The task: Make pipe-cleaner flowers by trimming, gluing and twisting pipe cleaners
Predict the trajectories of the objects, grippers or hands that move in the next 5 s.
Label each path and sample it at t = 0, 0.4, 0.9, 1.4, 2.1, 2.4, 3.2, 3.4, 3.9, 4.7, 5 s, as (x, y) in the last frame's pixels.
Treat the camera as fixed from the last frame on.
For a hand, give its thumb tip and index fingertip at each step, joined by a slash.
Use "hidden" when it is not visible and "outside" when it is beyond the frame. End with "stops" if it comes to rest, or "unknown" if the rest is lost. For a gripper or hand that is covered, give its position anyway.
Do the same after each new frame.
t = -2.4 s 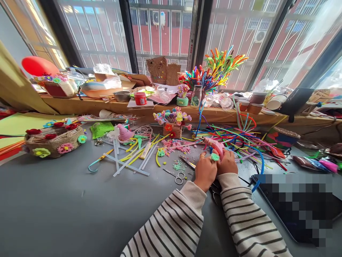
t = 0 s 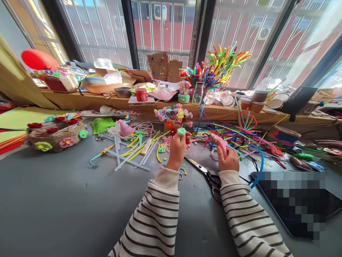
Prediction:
mint green pipe-cleaner flower: (181, 132) (152, 118) (141, 134) (146, 135) (152, 133) (178, 144) (190, 144) (173, 139) (159, 135) (155, 134) (158, 134)
left hand: (186, 132)/(191, 135) (161, 120)/(166, 119) (155, 136)/(153, 134) (162, 137)/(160, 134) (166, 137)/(165, 138) (186, 144)/(187, 144) (193, 145)/(194, 145) (179, 140)/(179, 140) (166, 135)/(164, 135) (162, 134)/(160, 136) (163, 135)/(163, 133)

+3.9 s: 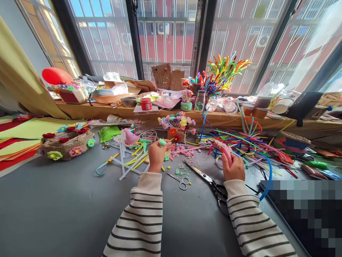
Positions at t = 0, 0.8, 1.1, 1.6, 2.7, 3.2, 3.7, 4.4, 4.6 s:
mint green pipe-cleaner flower: (162, 143) (159, 142) (162, 142) (180, 146) (175, 146) (174, 144) (180, 149) (187, 153) (190, 155)
left hand: (169, 142)/(168, 143) (166, 141)/(164, 144) (167, 142)/(167, 140) (186, 146)/(185, 146) (179, 148)/(176, 150) (178, 147)/(176, 148) (179, 153)/(178, 154) (183, 155)/(185, 153) (185, 156)/(186, 156)
right hand: (223, 155)/(229, 155) (223, 155)/(229, 155) (224, 155)/(229, 154) (223, 155)/(229, 154) (223, 155)/(229, 154) (220, 157)/(227, 154) (220, 160)/(225, 158) (218, 160)/(228, 154) (217, 160)/(228, 154)

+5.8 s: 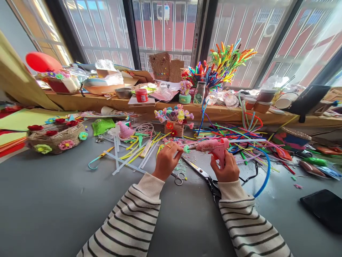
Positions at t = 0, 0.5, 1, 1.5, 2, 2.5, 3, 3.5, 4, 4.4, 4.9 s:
mint green pipe-cleaner flower: (186, 149) (186, 149) (186, 148) (186, 149) (186, 149) (185, 147) (173, 138) (150, 129) stops
pink hot glue gun: (216, 146) (216, 147) (217, 146) (216, 146) (216, 146) (217, 146) (221, 145) (225, 151) (224, 158) stops
left hand: (182, 151)/(181, 153) (182, 151)/(181, 153) (182, 151)/(181, 152) (182, 151)/(181, 152) (181, 151)/(181, 153) (180, 150)/(180, 151) (172, 145)/(170, 146) (153, 136)/(150, 136) (152, 136)/(150, 136) stops
right hand: (213, 156)/(222, 150) (213, 156)/(222, 149) (214, 156)/(223, 149) (214, 156)/(222, 149) (212, 156)/(222, 149) (213, 156)/(222, 148) (215, 155)/(226, 148) (221, 157)/(230, 154) (221, 163)/(230, 161) (224, 161)/(232, 159) (240, 174)/(235, 169)

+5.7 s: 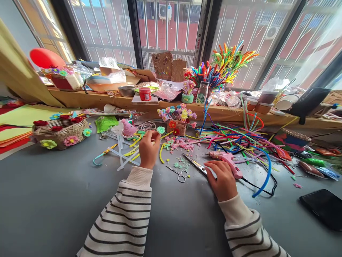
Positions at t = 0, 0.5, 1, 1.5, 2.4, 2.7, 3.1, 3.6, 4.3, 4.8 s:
mint green pipe-cleaner flower: (161, 130) (163, 131) (164, 131) (183, 152) (185, 162) stops
tiny yellow pipe-cleaner piece: (168, 160) (167, 163) hidden hidden (190, 161) stops
left hand: (160, 136)/(159, 135) (162, 137)/(161, 137) (164, 137)/(163, 137) (180, 152)/(181, 153) (181, 162)/(182, 163) stops
right hand: (208, 168)/(205, 164) (169, 158)/(168, 160) (171, 157)/(170, 158) (197, 161)/(194, 161) (193, 161)/(194, 158) (194, 162)/(193, 160) stops

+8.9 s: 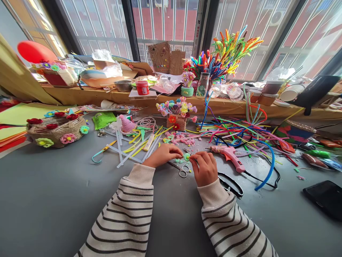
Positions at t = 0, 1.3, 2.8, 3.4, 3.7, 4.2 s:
mint green pipe-cleaner flower: (187, 156) (187, 156) (139, 131) (141, 134) hidden hidden
small cream-colored tube: (149, 142) (149, 142) (149, 142) (149, 142) (149, 138) (166, 136)
left hand: (181, 157)/(183, 159) (182, 157)/(183, 158) (144, 137)/(144, 140) (149, 142)/(146, 144) (148, 141)/(144, 142) (163, 141)/(162, 138)
right hand: (192, 158)/(191, 158) (192, 158)/(191, 157) (188, 163)/(190, 160) (190, 161)/(189, 160) (189, 161)/(188, 160) (173, 161)/(178, 144)

